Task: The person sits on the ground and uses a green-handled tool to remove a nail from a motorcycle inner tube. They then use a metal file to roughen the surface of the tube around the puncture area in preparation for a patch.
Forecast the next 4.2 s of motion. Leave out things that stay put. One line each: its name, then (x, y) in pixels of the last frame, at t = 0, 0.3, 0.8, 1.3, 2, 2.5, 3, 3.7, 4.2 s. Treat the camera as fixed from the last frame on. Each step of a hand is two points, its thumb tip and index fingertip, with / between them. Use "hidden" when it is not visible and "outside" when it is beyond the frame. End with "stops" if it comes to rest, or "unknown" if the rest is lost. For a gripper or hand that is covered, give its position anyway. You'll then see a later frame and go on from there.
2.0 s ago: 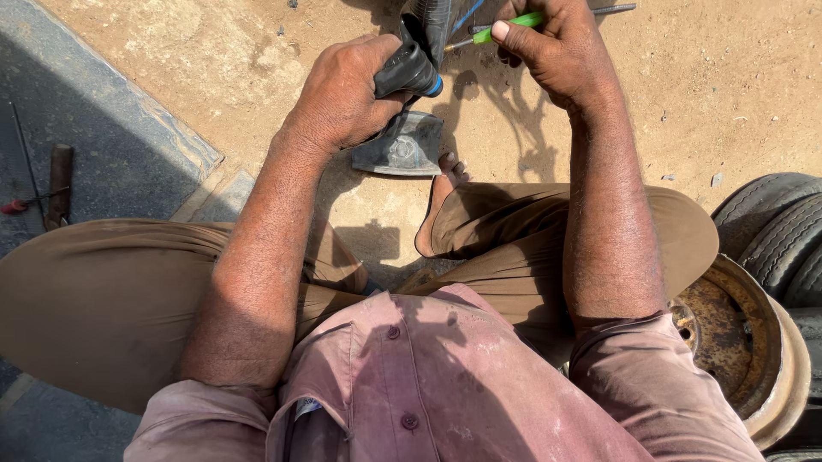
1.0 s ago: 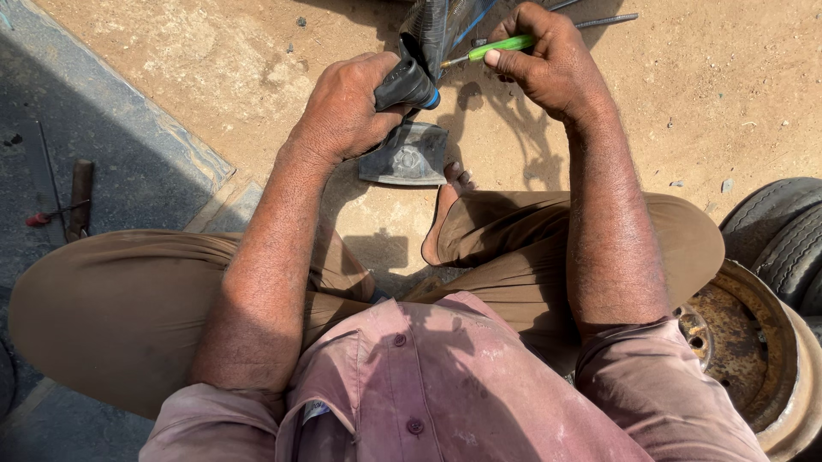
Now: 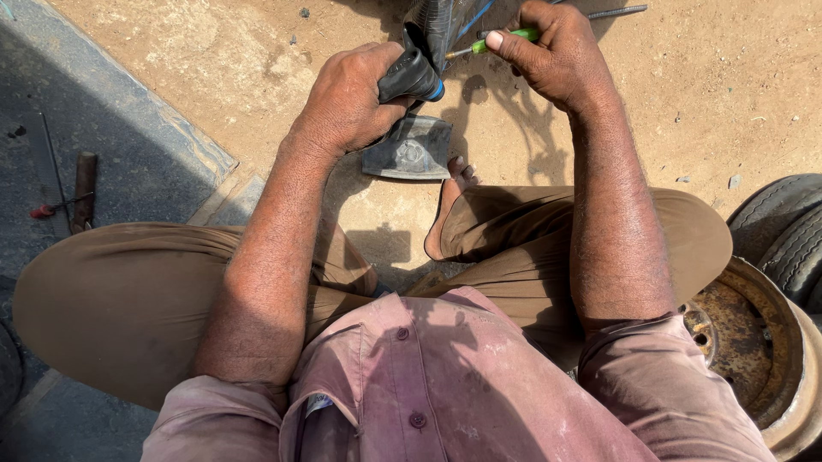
black inner tube with blue stripe: (414, 72) (412, 72) (410, 72) (409, 73) (406, 60) (385, 39) (436, 86) (522, 129) (511, 109)
green-handled tool: (488, 44) (492, 42) (467, 61) (465, 74) (454, 58) outside (493, 4) (208, 240) (144, 293)
left hand: (405, 106)/(402, 61) (405, 107)/(404, 62) (405, 106)/(401, 62) (399, 101)/(397, 69) (399, 95)/(396, 49) (382, 85)/(370, 37) (406, 101)/outside (462, 211)/(446, 134) (76, 280)/(83, 291)
right hand: (491, 40)/(512, 46) (484, 52)/(500, 40) (468, 65)/(488, 54) (467, 59)/(471, 77) (464, 52)/(476, 56) outside (503, 46)/outside (446, 91)/(449, 79) outside

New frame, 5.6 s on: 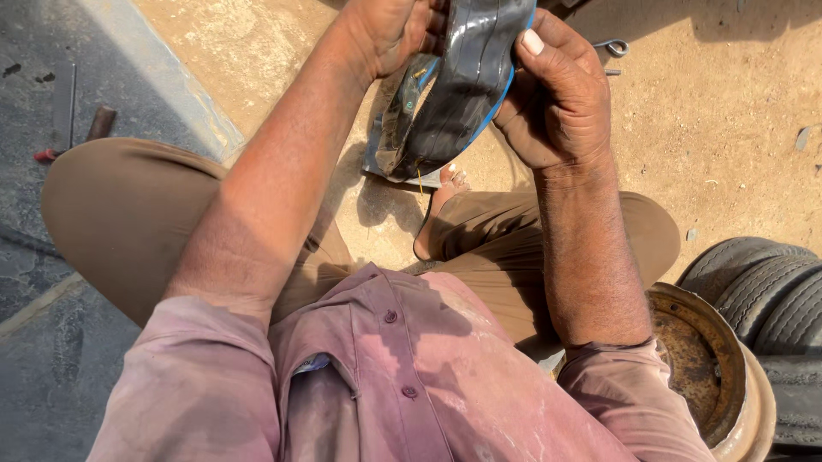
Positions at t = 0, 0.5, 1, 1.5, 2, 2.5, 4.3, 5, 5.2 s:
black inner tube with blue stripe: (465, 83) (427, 51) (505, 63) (510, 64) (414, 82) (422, 87) (397, 95) (538, 100) outside
right hand: (529, 46)/(498, 18) (472, 67)/(440, 63) (587, 97)/(554, 45) (555, 93)/(504, 73) (478, 72)/(403, 109) (481, 162)/(458, 145) (456, 163)/(450, 137) unknown

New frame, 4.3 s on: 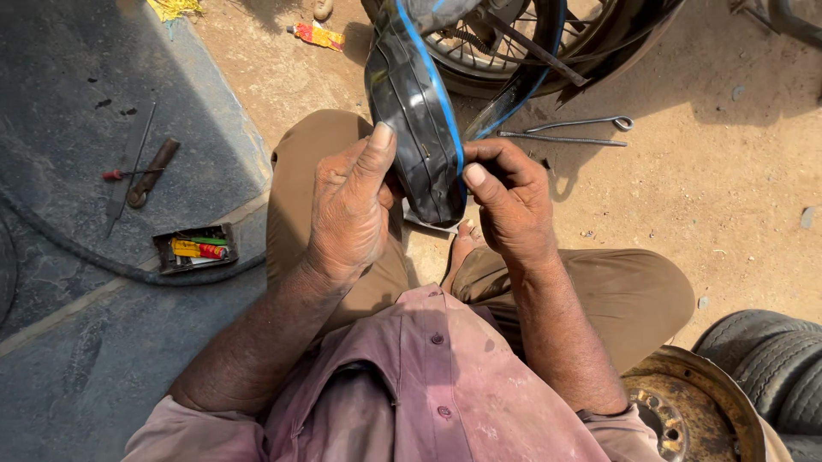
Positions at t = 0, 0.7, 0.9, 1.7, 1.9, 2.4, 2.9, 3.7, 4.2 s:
black inner tube with blue stripe: (417, 122) (550, 153) (570, 27) (479, 118) (491, 125) (506, 146) (505, 138) (360, 207) (311, 190)
left hand: (381, 134)/(419, 149) (490, 171)/(494, 202) (471, 168)/(487, 189) (481, 171)/(469, 205) (485, 178)/(477, 206) (495, 194)/(479, 220) (444, 147)/(463, 166) (172, 186)/(187, 188) (135, 235)/(128, 236)

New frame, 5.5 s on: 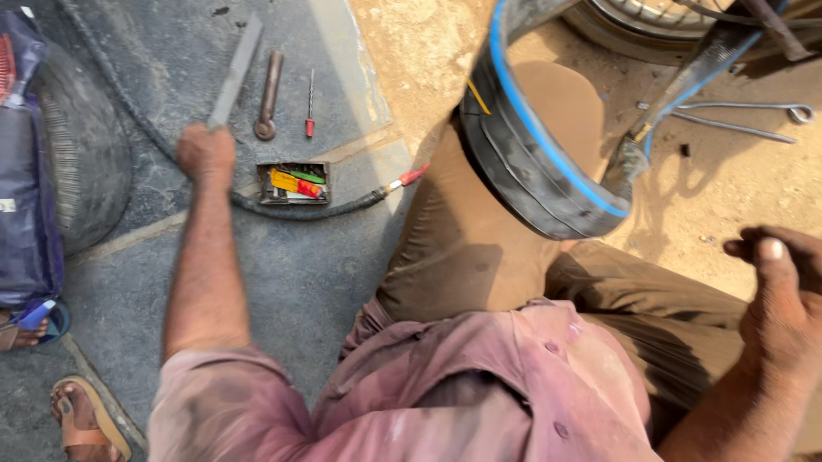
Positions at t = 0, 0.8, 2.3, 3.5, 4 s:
black inner tube with blue stripe: (533, 167) (533, 167) outside outside (815, 210)
flat metal file: (235, 74) outside (611, 371) stops
thin yellow stick: (478, 98) (478, 98) (478, 98) outside outside
left hand: (218, 130)/(215, 135) (573, 258)/(577, 219) (788, 239)/(770, 192) (753, 247)/(767, 210) (732, 229)/(741, 213)
right hand: (768, 249)/(760, 243) outside (780, 227)/(775, 198) outside outside

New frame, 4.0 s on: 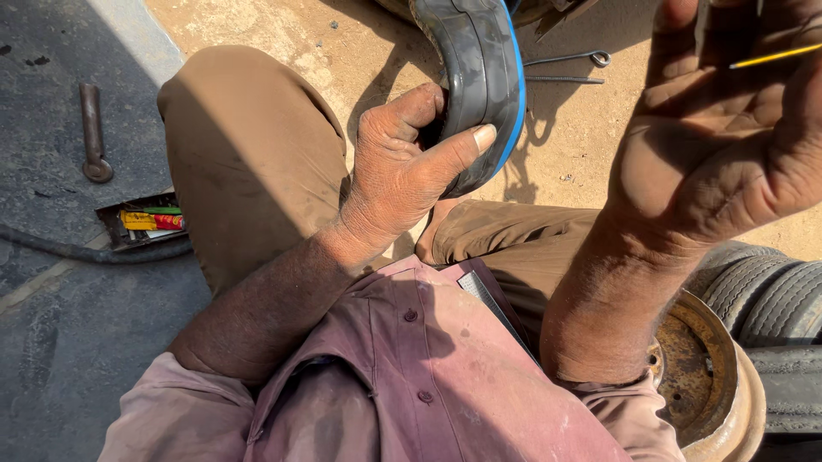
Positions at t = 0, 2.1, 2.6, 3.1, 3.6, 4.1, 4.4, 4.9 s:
black inner tube with blue stripe: (485, 90) hidden hidden hidden (486, 18) (483, 35) (476, 31) (479, 43)
flat metal file: (485, 298) (485, 298) (485, 298) (485, 298) (485, 300) (496, 318) (616, 254) (511, 119)
right hand: (811, 73)/(791, 15) (259, 193)/(248, 183) (280, 183)/(275, 172) (328, 278)/(322, 263) (543, 336)/(567, 304) (527, 363)/(560, 339) (601, 342)/(605, 293) (527, 247)/(548, 187)

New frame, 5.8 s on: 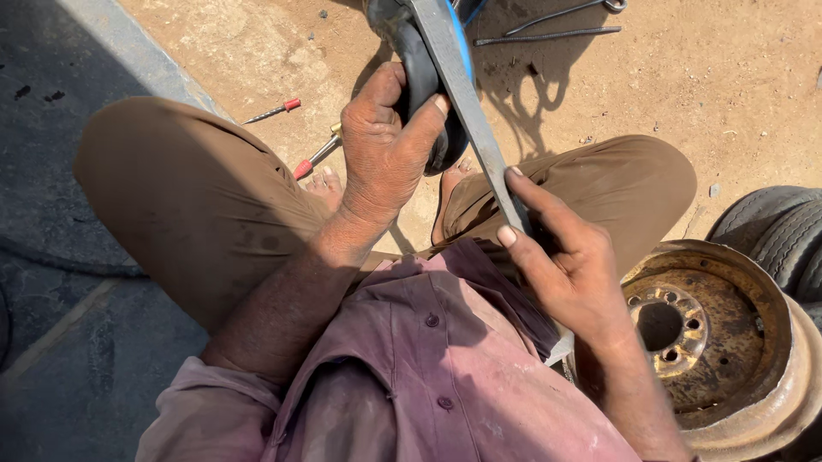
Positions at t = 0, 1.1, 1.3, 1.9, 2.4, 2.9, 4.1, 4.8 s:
black inner tube with blue stripe: (429, 71) (448, 75) (427, 74) (423, 65) (434, 72) (425, 74) (427, 77) (462, 76)
flat metal file: (465, 103) (504, 129) (456, 75) (485, 129) (479, 106) (459, 74) (454, 73) (498, 115)
right hand: (506, 235)/(514, 176) (537, 245)/(544, 191) (506, 214)/(511, 159) (520, 247)/(526, 189) (510, 236)/(520, 183) (501, 201)/(510, 146) (500, 194)/(508, 137) (535, 243)/(541, 188)

